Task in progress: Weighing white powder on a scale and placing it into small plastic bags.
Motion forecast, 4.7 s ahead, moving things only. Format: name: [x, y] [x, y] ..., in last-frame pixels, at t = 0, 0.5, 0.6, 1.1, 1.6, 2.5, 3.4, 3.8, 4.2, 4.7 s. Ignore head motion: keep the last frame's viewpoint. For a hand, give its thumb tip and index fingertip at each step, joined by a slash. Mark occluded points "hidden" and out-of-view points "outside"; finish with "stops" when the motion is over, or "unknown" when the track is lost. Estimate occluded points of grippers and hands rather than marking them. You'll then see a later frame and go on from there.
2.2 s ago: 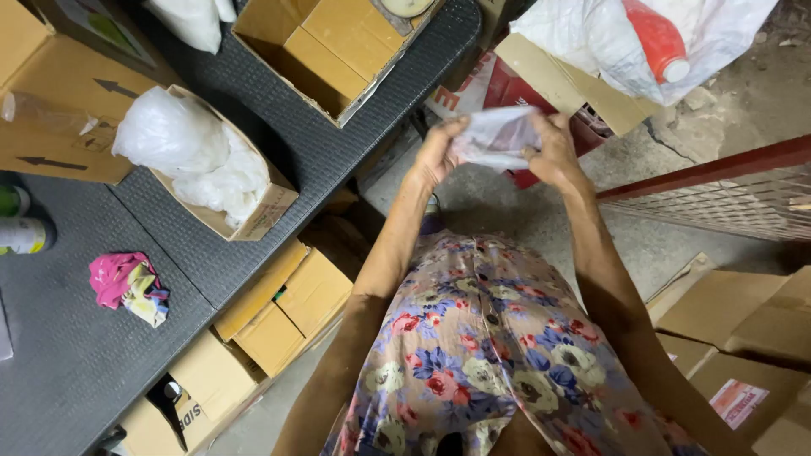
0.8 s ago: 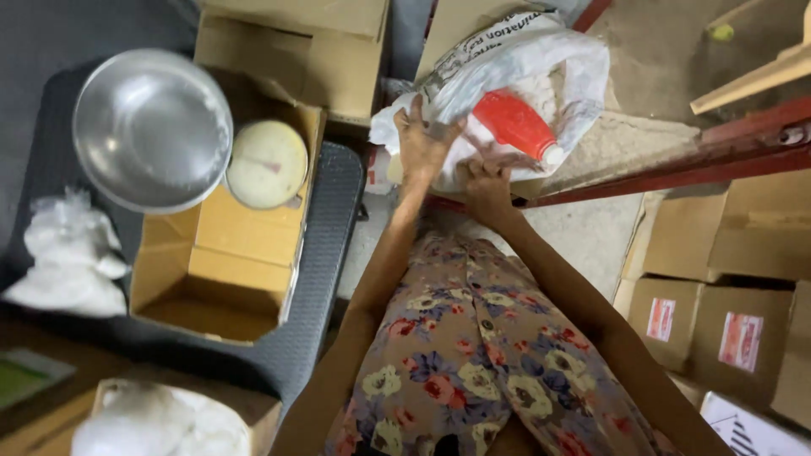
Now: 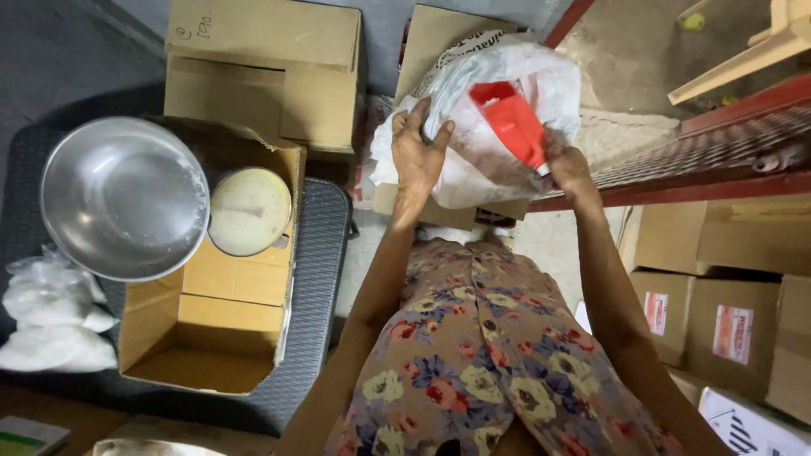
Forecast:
small clear plastic bag: [385, 146] [389, 149] [390, 151] [389, 158] [387, 157] [469, 73] [453, 87] [473, 56] [494, 22] [435, 148]
red plastic scoop: [511, 123] [496, 122] [501, 118] [500, 121] [512, 138] [502, 200] [491, 203] [507, 154] [541, 128] [595, 97]
large white sack of powder: [488, 124] [495, 122] [495, 122] [492, 125] [488, 127] [465, 160] [458, 182] [479, 143] [512, 136] [552, 120]
left hand: [451, 126]/[426, 97] [453, 130]/[430, 102] [453, 130]/[430, 102] [454, 138]/[432, 110] [453, 139]/[430, 110] [496, 111]/[502, 92] [466, 129]/[479, 95] [534, 48]/[543, 34] [517, 69]/[500, 9] [495, 160]/[466, 142]
right hand: [546, 142]/[542, 148] [488, 162]/[502, 158] [493, 164]/[507, 155] [527, 134]/[539, 109] [539, 142]/[540, 130] [491, 210]/[529, 190] [485, 225]/[515, 206] [513, 175]/[529, 157] [562, 145]/[555, 131] [594, 89]/[586, 91]

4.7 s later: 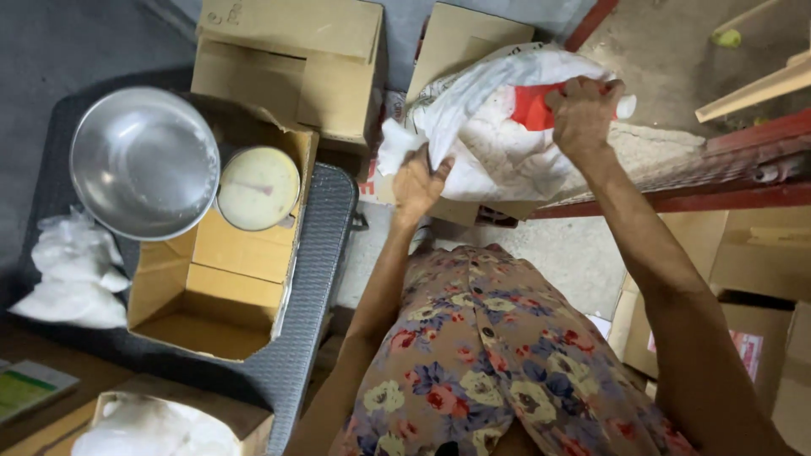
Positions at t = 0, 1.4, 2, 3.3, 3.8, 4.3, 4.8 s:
small clear plastic bag: [397, 147] [435, 122] [415, 128] [533, 107] [381, 119] [189, 111] [209, 129]
red plastic scoop: [542, 106] [549, 147] [542, 157] [574, 164] [449, 168] [241, 161] [182, 157]
large white sack of powder: [504, 127] [555, 107] [528, 124] stops
left hand: [454, 164]/[430, 144] [507, 115]/[500, 91] [428, 124]/[402, 106] [567, 138]/[581, 118] [413, 178]/[415, 152] [200, 171]/[162, 138] [143, 153]/[126, 137]
right hand: [562, 101]/[554, 103] [557, 162]/[565, 152] [554, 178]/[569, 170] [576, 177]/[588, 172] [461, 173]/[473, 161] [275, 155]/[285, 140] [243, 136]/[234, 118]

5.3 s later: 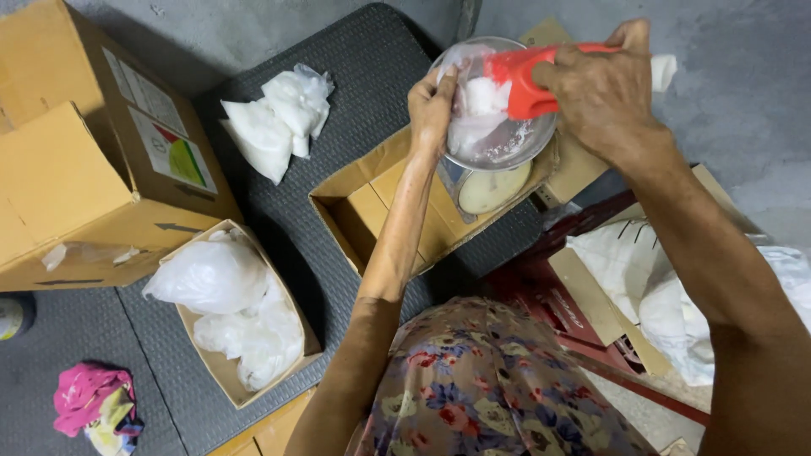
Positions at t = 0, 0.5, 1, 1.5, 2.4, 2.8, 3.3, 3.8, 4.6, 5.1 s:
small clear plastic bag: [471, 101] [461, 103] [465, 98] [452, 78] [495, 84] [495, 84] [495, 84] [490, 94] [480, 74] [482, 72]
red plastic scoop: [532, 79] [519, 69] [544, 51] [677, 78] outside outside outside stops
large white sack of powder: [697, 304] [697, 304] [697, 304] [697, 304] [806, 251] [799, 250] outside stops
left hand: [454, 66]/[467, 66] [445, 71]/[451, 60] [440, 81]/[443, 66] [445, 69]/[413, 39] [742, 255]/[748, 250] [754, 251]/[772, 257] [601, 193]/[599, 171] [517, 134]/[475, 97] [424, 62]/[440, 56] [436, 77]/[448, 69]
right hand: [560, 77]/[542, 84] [526, 76]/[515, 83] [556, 77]/[535, 78] [604, 123]/[628, 113] outside [768, 270]/[768, 249] [738, 217]/[748, 201] [538, 57]/[549, 28] [532, 34]/[529, 27] [522, 0]/outside

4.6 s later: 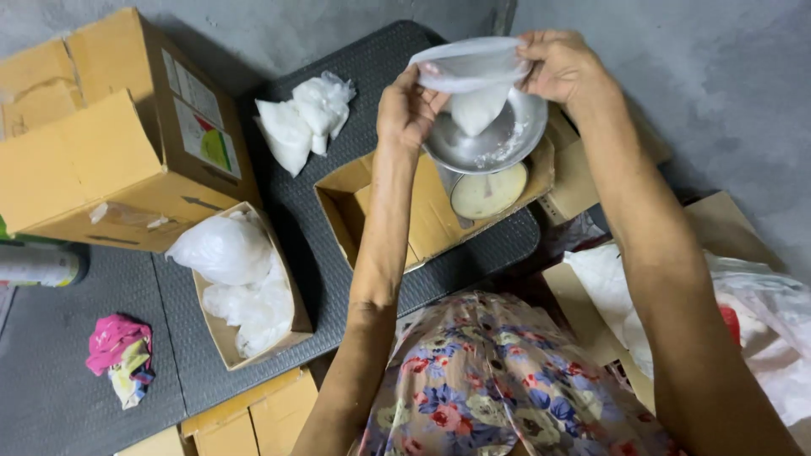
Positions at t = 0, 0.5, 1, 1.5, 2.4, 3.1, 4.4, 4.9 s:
small clear plastic bag: [473, 84] [472, 81] [474, 111] [469, 96] [471, 111] [478, 128] [471, 133] [487, 111]
left hand: [411, 67]/[426, 63] [419, 82]/[433, 76] [475, 89]/[437, 58] [423, 61]/[430, 60] [422, 93]/[432, 85] [428, 100]/[442, 106] [458, 86]/[457, 84] [453, 127]/[456, 97]
right hand: [519, 48]/[517, 41] [502, 15]/[508, 7] [483, 53]/[481, 47] [515, 73]/[508, 75] [512, 83]/[503, 96] [518, 84]/[517, 76] [484, 174]/[482, 169] [497, 133]/[512, 127]

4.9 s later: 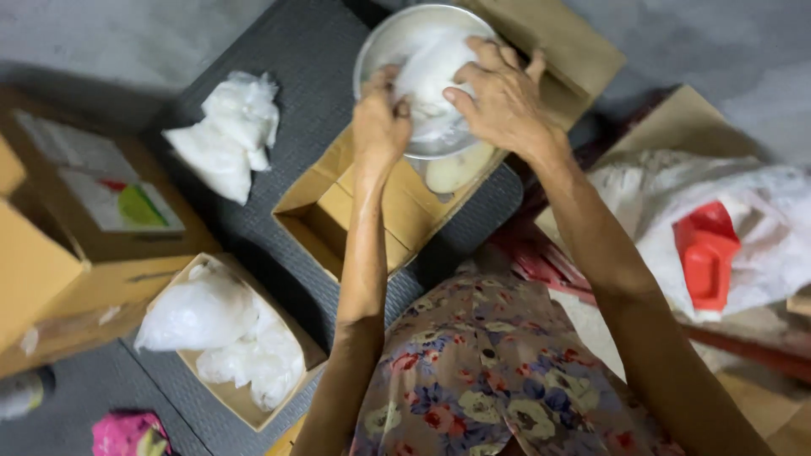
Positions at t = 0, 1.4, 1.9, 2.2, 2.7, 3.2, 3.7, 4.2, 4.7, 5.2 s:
small clear plastic bag: [433, 76] outside stops
red plastic scoop: [706, 255] outside [796, 255] [756, 254] [737, 239] [761, 233] outside outside outside [687, 150]
large white sack of powder: [710, 228] [758, 193] outside [755, 220] [746, 224] [743, 221] [772, 181] [749, 169] [702, 181] [702, 181]
left hand: [401, 102]/[394, 69] [663, 197]/[624, 165] [759, 209]/[756, 178] [653, 215]/[643, 184] [665, 225]/[659, 186] [665, 213]/[653, 180] [682, 171]/[676, 133] [677, 184]/[657, 146] [679, 186]/[653, 170] [504, 115]/[504, 97]
right hand: [448, 95]/[461, 85] [782, 245]/outside [750, 279]/[768, 264] [716, 277]/[731, 268] [688, 261]/[704, 255] [710, 260]/[727, 256] [784, 263]/[803, 265] [783, 250]/[802, 248] [794, 249]/outside [683, 165]/[713, 160]

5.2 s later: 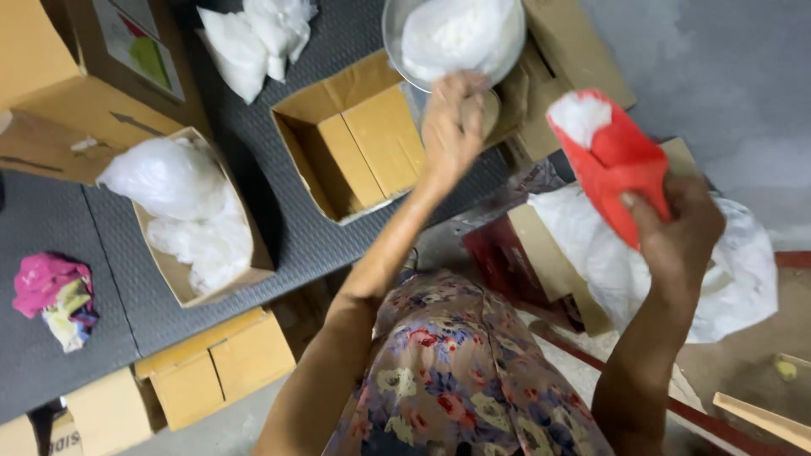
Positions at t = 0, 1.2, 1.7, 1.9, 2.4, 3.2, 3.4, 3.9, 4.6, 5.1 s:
small clear plastic bag: [456, 34] [444, 50] [447, 39] [452, 39] [445, 30] outside stops
red plastic scoop: [611, 165] [467, 32] [457, 14] [465, 9] [482, 10] [735, 237] [684, 231] [701, 210] [662, 209] [682, 235]
large white sack of powder: [665, 266] [665, 266] [665, 266] [665, 266] [665, 266] [665, 266] [665, 266] [662, 202] [674, 220] [666, 210]
left hand: [476, 100]/[480, 81] [422, 0]/[428, 7] outside outside outside [613, 139]/[611, 110] [635, 167]/[627, 129] [620, 180]/[616, 141] [628, 186]/[630, 159] [623, 184]/[619, 155]
right hand: [631, 197]/[657, 199] [484, 43]/[497, 33] [471, 34]/[486, 13] [482, 32]/[496, 8] [502, 34]/[517, 13] [747, 269]/[772, 276] [684, 250]/[716, 232] [705, 224]/[703, 225] [661, 225]/[675, 221] [688, 265]/[706, 263]

